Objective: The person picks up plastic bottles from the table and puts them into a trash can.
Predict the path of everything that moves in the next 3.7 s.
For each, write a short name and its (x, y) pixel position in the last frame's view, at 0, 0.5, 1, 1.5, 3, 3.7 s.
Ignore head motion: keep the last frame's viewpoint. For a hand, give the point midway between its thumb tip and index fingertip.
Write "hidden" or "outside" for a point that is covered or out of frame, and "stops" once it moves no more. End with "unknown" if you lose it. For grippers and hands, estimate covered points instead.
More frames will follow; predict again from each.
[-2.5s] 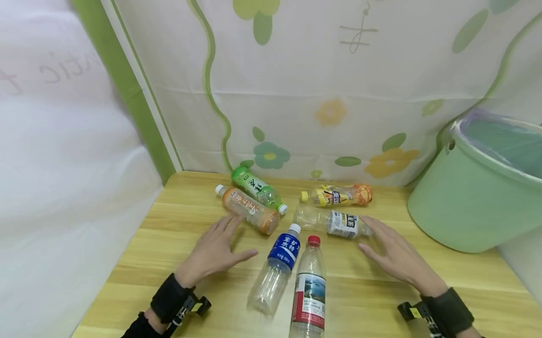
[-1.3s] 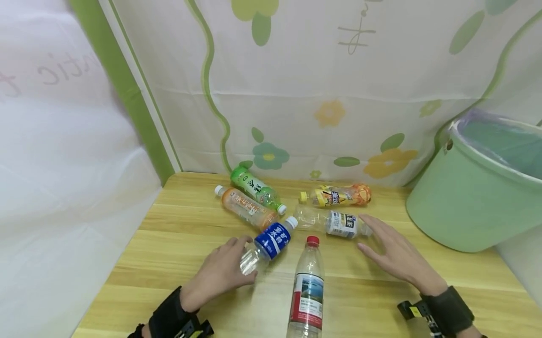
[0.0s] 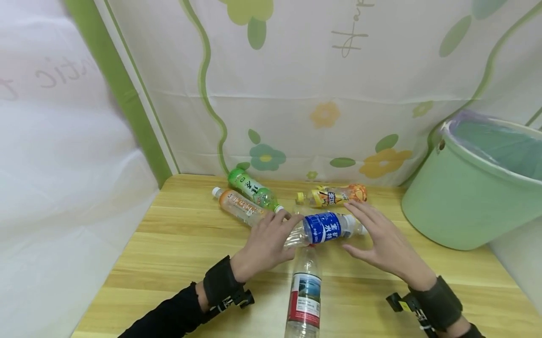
clear bottle with blue label: (314, 230) (321, 239) (323, 242) (331, 234) (344, 228) (373, 196)
left hand: (300, 234) (310, 243) (311, 244) (294, 230) (247, 234) (247, 235)
right hand: (346, 228) (334, 240) (335, 245) (345, 237) (359, 233) (390, 203)

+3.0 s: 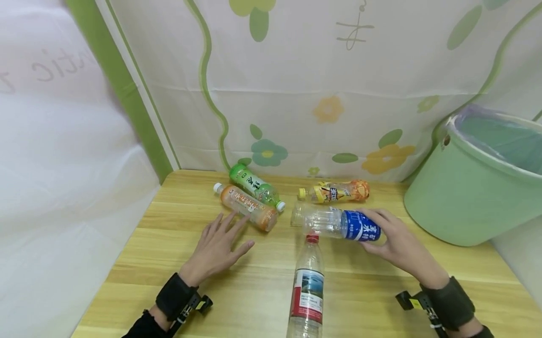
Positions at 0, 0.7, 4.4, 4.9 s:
clear bottle with blue label: (347, 224) (377, 193) hidden hidden
right hand: (363, 229) (394, 200) unknown

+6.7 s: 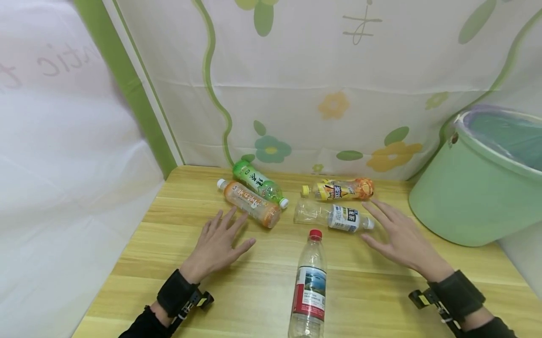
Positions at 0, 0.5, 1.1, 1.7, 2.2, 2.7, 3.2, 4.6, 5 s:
clear bottle with red cap and label: (310, 284) (310, 284) (310, 284) (314, 286) (310, 280) (308, 271) (315, 258) (333, 257) (338, 247)
left hand: (250, 229) (262, 236) (295, 252) (324, 286) (312, 286) (306, 279) (314, 263) (327, 267) (295, 247)
right hand: (366, 222) (365, 227) (363, 230) (363, 231) (363, 232) (362, 233) (353, 241) (348, 253) (355, 245)

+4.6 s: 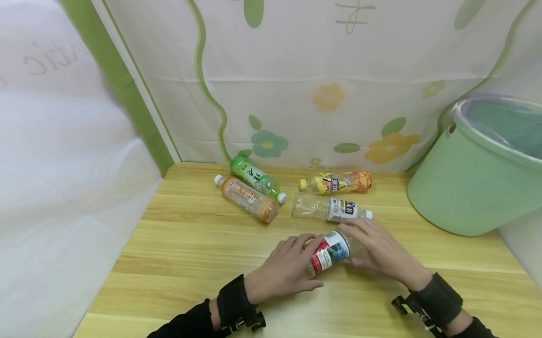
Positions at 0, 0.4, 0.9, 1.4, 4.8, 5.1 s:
clear bottle with red cap and label: (330, 251) (335, 240) (345, 234) (346, 233) hidden hidden
left hand: (324, 261) (292, 242) (248, 218) (243, 224) unknown
right hand: (345, 246) (353, 238) (361, 233) (362, 233) unknown

